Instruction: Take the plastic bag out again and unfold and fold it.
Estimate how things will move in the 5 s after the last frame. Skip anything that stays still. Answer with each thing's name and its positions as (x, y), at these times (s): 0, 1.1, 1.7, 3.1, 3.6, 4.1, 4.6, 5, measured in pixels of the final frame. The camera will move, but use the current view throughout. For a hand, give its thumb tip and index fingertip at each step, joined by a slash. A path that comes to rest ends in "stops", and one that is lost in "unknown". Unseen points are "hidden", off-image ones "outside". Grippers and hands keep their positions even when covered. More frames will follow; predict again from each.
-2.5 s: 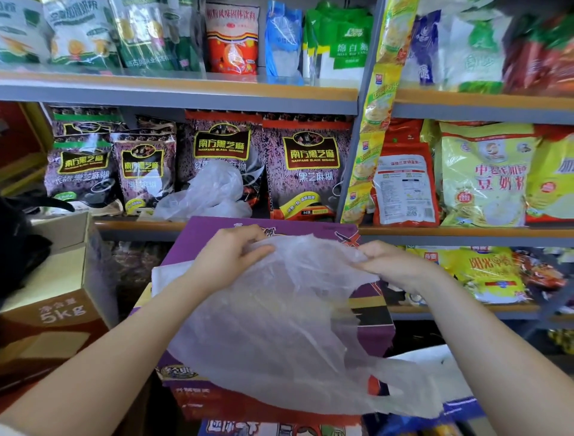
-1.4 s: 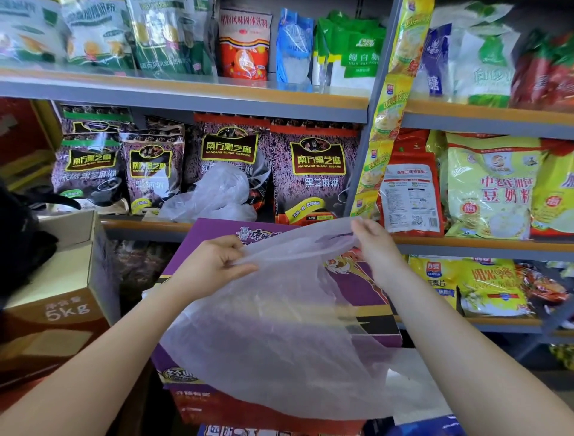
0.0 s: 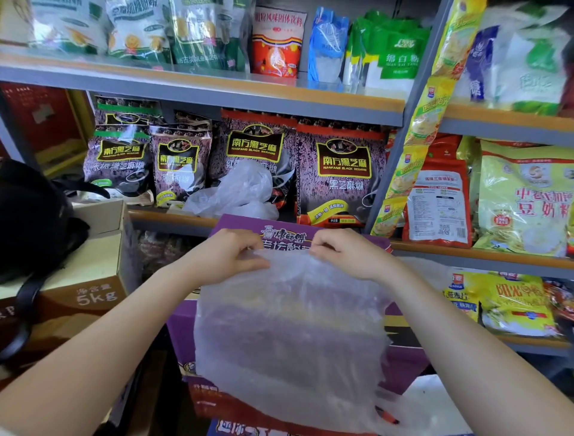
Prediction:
translucent white plastic bag: (291, 337) (274, 321) (288, 331) (304, 283) (302, 284) (294, 275) (284, 266) (285, 259)
left hand: (273, 265)/(255, 259) (232, 225)/(243, 207) (316, 288)/(292, 246) (270, 264)/(267, 233) (271, 271)/(265, 234) (258, 326)/(261, 292) (209, 291)/(238, 263) (295, 302)/(304, 275)
right hand: (308, 249)/(318, 258) (326, 264)/(353, 263) (366, 279)/(377, 284) (341, 224)/(336, 209) (327, 255)/(332, 241) (296, 311)/(282, 298) (325, 290)/(306, 278) (352, 301)/(337, 282)

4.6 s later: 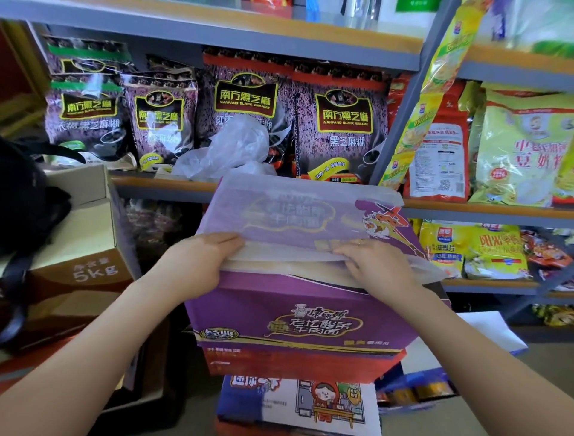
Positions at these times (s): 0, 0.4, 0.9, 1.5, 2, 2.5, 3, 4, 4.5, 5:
translucent white plastic bag: (300, 229) (300, 222) (319, 225) (303, 230) (304, 238) (297, 239) (325, 246) (331, 251) (323, 247) (338, 251)
left hand: (223, 259)/(249, 228) (317, 265)/(318, 237) (336, 287)/(335, 237) (301, 282)/(285, 226) (283, 291)/(258, 231) (218, 275)/(231, 270) (265, 210)/(263, 213) (323, 256)/(306, 216) (331, 257)/(305, 210) (331, 264)/(307, 211)
right hand: (344, 251)/(323, 240) (371, 260)/(354, 242) (411, 277)/(395, 227) (362, 264)/(358, 237) (287, 271)/(287, 235) (330, 280)/(325, 276) (363, 220)/(380, 231) (362, 229)/(366, 236) (321, 238)/(323, 212) (381, 250)/(398, 226)

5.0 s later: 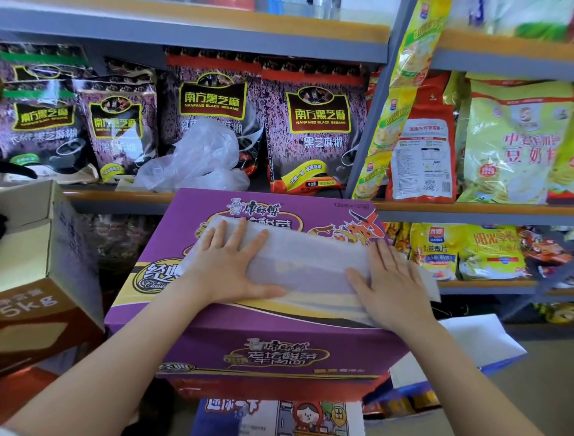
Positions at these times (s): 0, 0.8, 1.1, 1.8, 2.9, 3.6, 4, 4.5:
translucent white plastic bag: (300, 270) (300, 274) (261, 261) (230, 257) (247, 258) (267, 265) (295, 271) (304, 283)
left hand: (283, 291)/(269, 225) (297, 249)/(288, 222) (251, 217)/(240, 217) (273, 282)/(266, 221) (278, 293)/(256, 221) (318, 335)/(325, 312) (312, 290)/(329, 291) (326, 296)/(314, 245)
right hand: (350, 266)/(371, 238) (319, 257)/(335, 246) (291, 229)/(297, 234) (317, 219)/(331, 231) (331, 233)/(336, 219) (333, 256)/(319, 234) (372, 265)/(323, 243) (351, 274)/(329, 261)

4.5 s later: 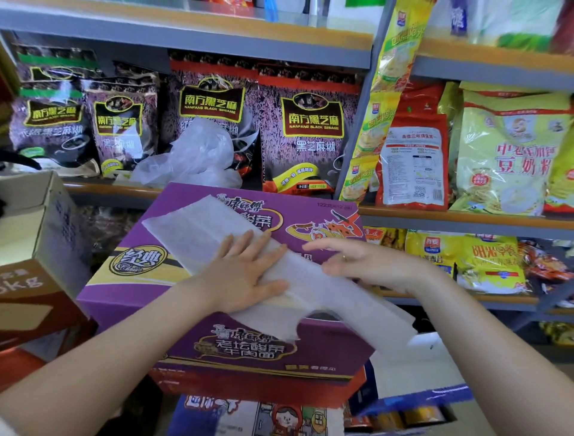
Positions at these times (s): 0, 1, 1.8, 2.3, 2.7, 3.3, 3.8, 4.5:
translucent white plastic bag: (274, 274) (262, 270) (257, 266) (260, 247) (256, 247) (254, 261) (261, 257) (258, 257)
left hand: (287, 285)/(290, 240) (277, 297)/(286, 238) (240, 262)/(264, 265) (233, 226)/(242, 243) (235, 245)/(239, 238) (263, 238)/(279, 214) (254, 218)/(254, 220) (260, 231)/(266, 213)
right hand: (319, 268)/(300, 255) (307, 289)/(284, 290) (314, 311)/(287, 267) (290, 231)/(284, 237) (287, 224)/(297, 242) (290, 225)/(297, 231) (297, 223)/(302, 231) (273, 238)/(276, 221)

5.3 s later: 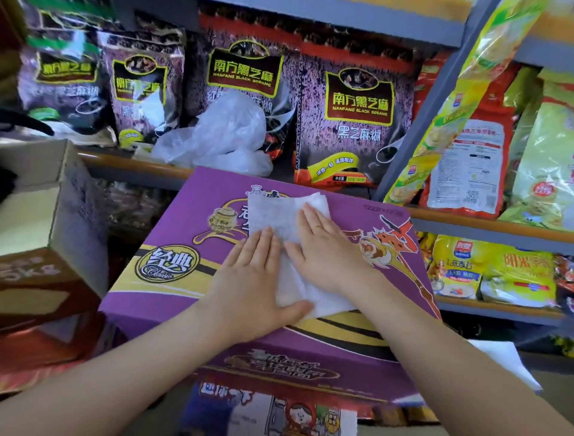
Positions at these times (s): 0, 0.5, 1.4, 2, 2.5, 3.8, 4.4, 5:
translucent white plastic bag: (291, 256) (308, 261) (301, 260) (304, 275) (289, 256) (287, 252) (287, 296) outside
left hand: (313, 303)/(279, 225) (320, 318)/(279, 225) (287, 324)/(274, 273) (269, 313)/(286, 300) (249, 257)/(243, 251) (284, 255)/(282, 214) (297, 345)/(275, 268) outside
right hand: (288, 239)/(299, 206) (289, 209)/(302, 176) (316, 302)/(306, 258) (343, 369)/(314, 280) (320, 248)/(309, 249) (296, 248)/(294, 215) (297, 302)/(283, 251) (447, 428)/outside

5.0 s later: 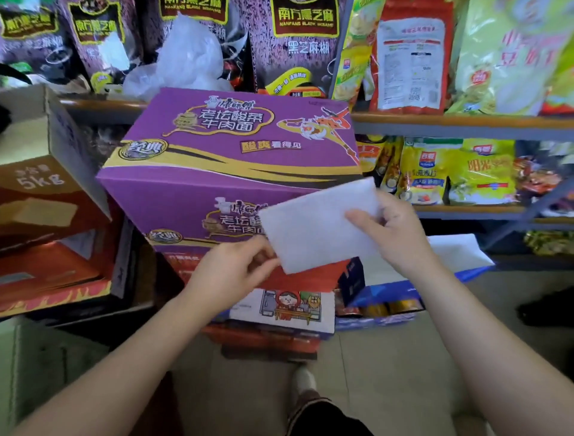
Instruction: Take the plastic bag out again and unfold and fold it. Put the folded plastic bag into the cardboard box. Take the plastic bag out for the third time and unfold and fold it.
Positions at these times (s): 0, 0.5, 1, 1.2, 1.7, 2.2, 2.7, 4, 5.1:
translucent white plastic bag: (318, 225) (434, 207) (407, 262) (396, 276) hidden hidden hidden hidden hidden
crumpled translucent plastic bag: (206, 90) (206, 90) (206, 90) (206, 90) (206, 90) (206, 90) (199, 89) (254, 106) (241, 109)
left hand: (283, 260)/(271, 255) (380, 260)/(376, 257) (382, 240)/(374, 247) (374, 243)/(367, 243) (415, 184)/(403, 186) (295, 84)/(274, 85) (184, 101)/(175, 95) (229, 68)/(218, 65) (236, 71)/(211, 24)
right hand: (343, 209)/(342, 203) (452, 196)/(449, 205) (412, 256)/(413, 257) (403, 269)/(406, 273) (409, 187)/(410, 187) (350, 81)/(358, 87) (196, 61)/(199, 61) (242, 38)/(264, 60) (257, 56)/(246, 54)

